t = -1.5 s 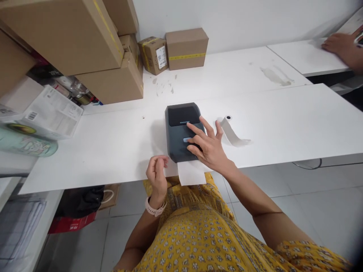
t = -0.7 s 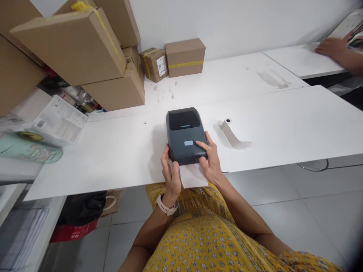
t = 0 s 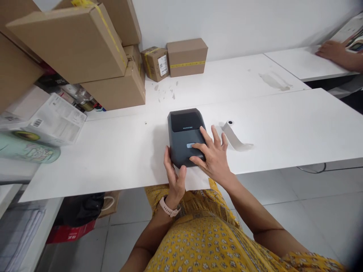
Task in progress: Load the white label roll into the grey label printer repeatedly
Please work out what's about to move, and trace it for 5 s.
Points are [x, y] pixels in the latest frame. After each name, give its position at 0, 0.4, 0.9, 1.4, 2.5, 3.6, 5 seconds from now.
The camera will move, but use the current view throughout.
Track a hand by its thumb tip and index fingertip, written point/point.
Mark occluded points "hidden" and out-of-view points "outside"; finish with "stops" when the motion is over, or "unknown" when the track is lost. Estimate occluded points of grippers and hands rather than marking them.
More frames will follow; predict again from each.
grey label printer: [186, 138] [187, 137] [189, 138] [191, 131] [185, 118] stops
wide white label roll: [196, 178] [196, 178] [196, 178] [196, 178] [186, 132] [208, 117] [208, 117]
narrow white label roll: [229, 126] [229, 126] [229, 126] [229, 126] [229, 126] [229, 126] [188, 141]
left hand: [183, 166]/[168, 149] [180, 164]/[169, 148] [172, 163]/[168, 147] [166, 146]/[166, 131] [178, 138]/[162, 117] [178, 137]/[161, 117] [178, 137]/[166, 120]
right hand: [188, 157]/[191, 147] [193, 155]/[190, 148] [212, 153]/[211, 138] [220, 142]/[216, 115] [183, 141]/[175, 125] [225, 115]/[220, 103] [185, 143]/[178, 141]

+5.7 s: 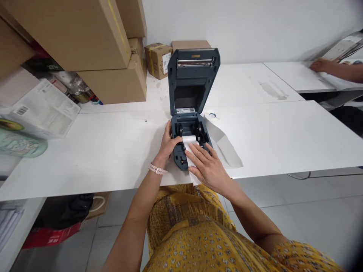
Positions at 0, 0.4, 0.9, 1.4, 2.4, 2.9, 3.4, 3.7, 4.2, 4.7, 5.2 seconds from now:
grey label printer: [189, 119] [190, 119] [192, 121] [193, 139] [191, 138] [191, 138] [191, 138] [191, 138] [192, 138] [194, 128] [189, 122]
narrow white label roll: [189, 141] [191, 141] [191, 142] [195, 169] [200, 175] stops
left hand: [181, 137]/[170, 118] [183, 136]/[172, 118] [216, 186]/[215, 163] [213, 203]/[219, 190] [187, 162]/[173, 148] [207, 172]/[202, 182] [206, 189]/[203, 194] [174, 173]/[176, 176] [175, 166]/[172, 151] [179, 130]/[169, 116] [185, 135]/[175, 117]
right hand: [188, 168]/[182, 151] [192, 180]/[181, 167] [256, 36]/[233, 37] [205, 140]/[192, 133] [208, 151]/[209, 131] [209, 151]/[198, 142] [204, 154]/[195, 145] [196, 165]/[193, 149] [205, 167]/[201, 145] [226, 108]/[227, 72] [198, 89]/[195, 71]

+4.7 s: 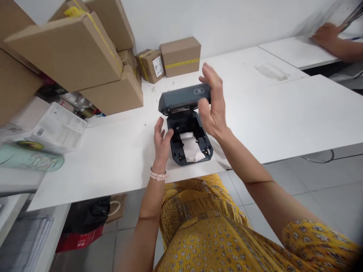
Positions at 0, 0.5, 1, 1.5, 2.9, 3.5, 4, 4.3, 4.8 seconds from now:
grey label printer: [187, 125] [184, 120] [184, 119] [185, 118] [186, 116] [185, 115] [184, 115] stops
wide white label roll: [206, 112] [206, 112] [206, 112] [206, 112] [207, 96] [186, 131] stops
narrow white label roll: [187, 137] [187, 137] [186, 136] [251, 100] [223, 127] stops
left hand: [172, 129]/[162, 117] [181, 133]/[169, 117] [176, 135]/[166, 118] [177, 134]/[167, 119] [178, 133]/[163, 118] [176, 136]/[163, 118] unknown
right hand: [202, 101]/[200, 68] [183, 88]/[176, 71] [183, 136]/[181, 137] [269, 96]/[249, 89] [214, 110]/[209, 109] [191, 141]/[183, 130] [179, 104]/[177, 98] [184, 36]/[175, 45] [201, 79]/[183, 71]

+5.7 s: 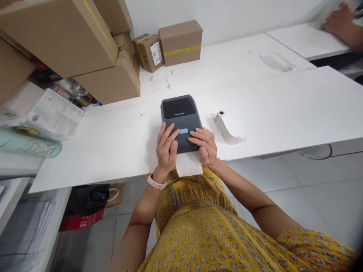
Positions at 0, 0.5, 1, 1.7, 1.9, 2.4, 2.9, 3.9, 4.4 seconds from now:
grey label printer: [181, 124] [182, 124] [181, 123] [179, 122] [179, 123] [180, 122] [177, 107] stops
wide white label roll: [189, 164] [189, 164] [188, 161] [182, 156] [182, 156] [182, 156] [182, 156] [173, 120] [189, 91]
left hand: [175, 143]/[180, 129] [166, 162]/[168, 161] [184, 161]/[184, 166] [156, 152]/[160, 149] [167, 153]/[162, 139] [152, 146]/[157, 126] [171, 124]/[162, 106] stops
right hand: [202, 148]/[188, 139] [203, 145]/[188, 140] [198, 140]/[185, 134] [184, 130]/[179, 134] [193, 134]/[185, 131] [205, 132]/[202, 108] [177, 27]/[179, 16] [177, 129]/[165, 111] [202, 101]/[197, 57]

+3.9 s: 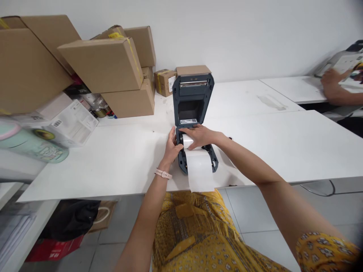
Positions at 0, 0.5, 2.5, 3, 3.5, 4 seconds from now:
wide white label roll: [191, 141] [216, 119] [214, 131] stops
narrow white label roll: [229, 140] hidden [224, 151] [201, 143] [193, 148] [192, 148]
right hand: [189, 149]/[179, 130] [220, 127]/[216, 93] [213, 161]/[211, 147] [206, 150]/[198, 138] [193, 149]/[184, 145] [194, 160]/[183, 148]

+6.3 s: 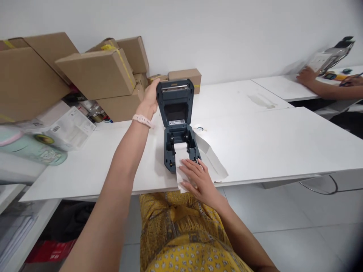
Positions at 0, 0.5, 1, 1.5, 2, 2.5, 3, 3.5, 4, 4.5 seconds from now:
grey label printer: [182, 139] [183, 147] [180, 142] [180, 143] [180, 145] [179, 144] [179, 144] [180, 138] [179, 129] [181, 130]
narrow white label roll: [180, 147] [185, 177] [185, 177] [185, 175] [184, 179] [184, 176] [184, 176] [184, 176] [184, 176] [180, 147]
right hand: [185, 182]/[181, 165] [213, 165]/[209, 153] [189, 150]/[181, 144] [190, 150]/[181, 146] [190, 150]/[182, 147] [186, 152]/[180, 152] [187, 155]/[182, 151] [189, 125]/[194, 101] [181, 94]/[184, 80] [178, 148]/[175, 146]

